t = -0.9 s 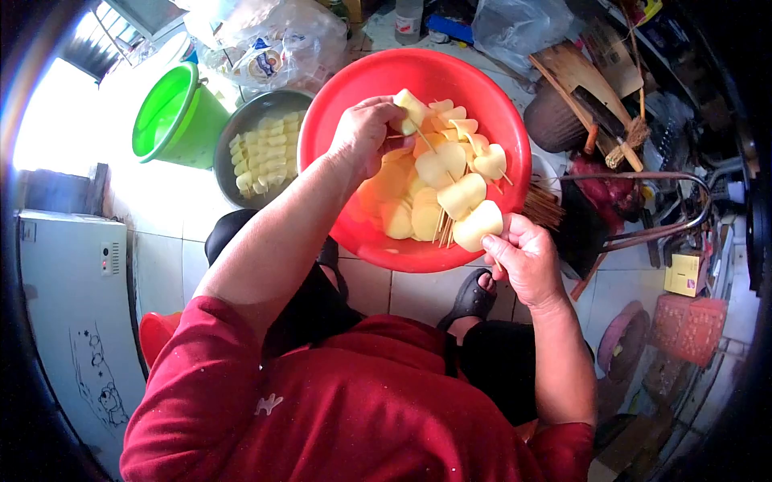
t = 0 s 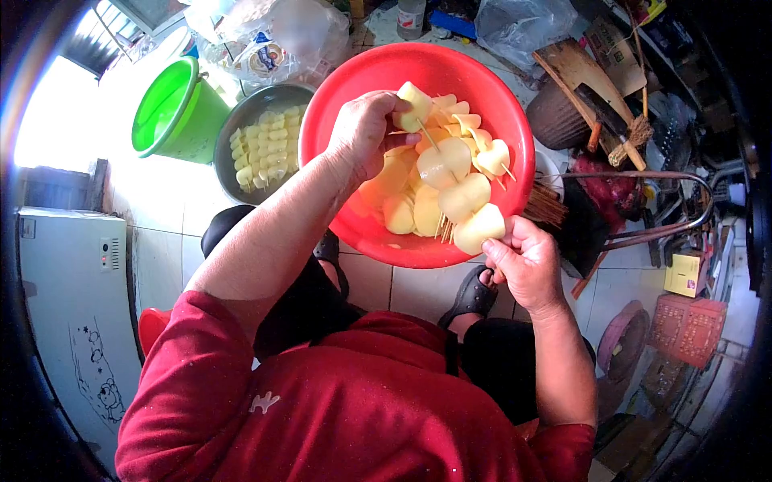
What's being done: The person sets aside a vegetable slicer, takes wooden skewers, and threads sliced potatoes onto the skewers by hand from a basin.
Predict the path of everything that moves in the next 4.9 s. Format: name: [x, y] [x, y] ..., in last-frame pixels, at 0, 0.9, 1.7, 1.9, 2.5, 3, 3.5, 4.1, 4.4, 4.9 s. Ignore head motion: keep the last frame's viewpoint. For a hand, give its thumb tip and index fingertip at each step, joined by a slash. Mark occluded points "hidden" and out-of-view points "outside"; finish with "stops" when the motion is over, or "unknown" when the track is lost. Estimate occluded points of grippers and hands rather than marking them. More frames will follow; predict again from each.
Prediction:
wooden skewer with potato slices: [458, 189] [460, 186] [452, 159] [454, 157] [461, 167] [461, 170] [454, 175] [486, 165] [479, 172] [466, 176]
potato slice: [413, 106] [435, 139] [432, 111] [438, 109] [449, 112] [450, 111] [433, 119] [465, 112] [457, 122] [443, 128]
left hand: [401, 104]/[409, 102] [427, 125]/[431, 134] [454, 151]/[459, 140] [466, 169]/[470, 139] [472, 181]/[475, 155] [473, 185]/[475, 164] [435, 130]/[436, 126] [415, 190]/[406, 182] [402, 213]/[405, 206] [404, 173]/[405, 168]
right hand: [487, 242]/[485, 237] [489, 241]/[487, 235] [477, 231]/[477, 229] [472, 232]/[472, 228] [468, 235]/[466, 230] [466, 233]/[464, 230] [470, 236]/[466, 233] [502, 223]/[498, 221] [499, 230]/[494, 229] [492, 233]/[488, 232]

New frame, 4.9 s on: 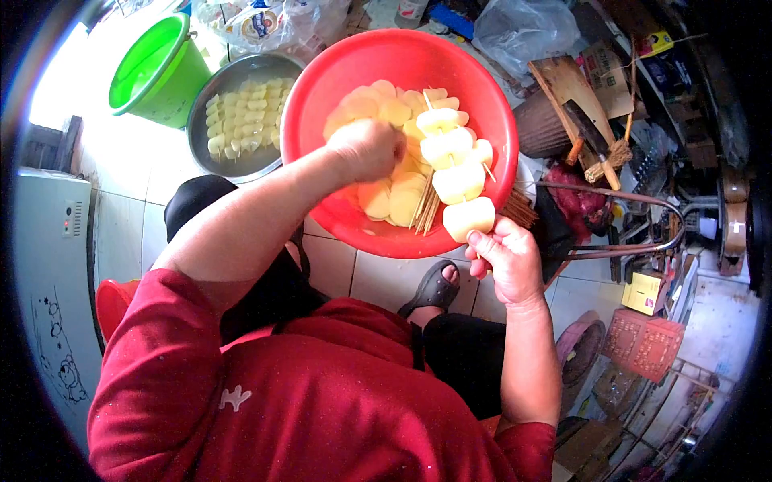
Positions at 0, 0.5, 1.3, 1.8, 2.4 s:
wooden skewer with potato slices: [455, 171] [445, 176] [443, 179] stops
potato slice: [439, 120] [425, 122] [427, 127] [417, 123] [417, 126]
potato slice: hidden [404, 88] [404, 105] [404, 97] [403, 94]
left hand: [388, 159]/[389, 155] [394, 82]/[399, 78] [404, 108]/[408, 103] [394, 86]/[399, 82] [391, 81]/[399, 77]
right hand: [474, 231]/[469, 229] [468, 240]/[463, 234] [467, 242]/[463, 236] [461, 241]/[457, 233] [456, 246]/[451, 238]

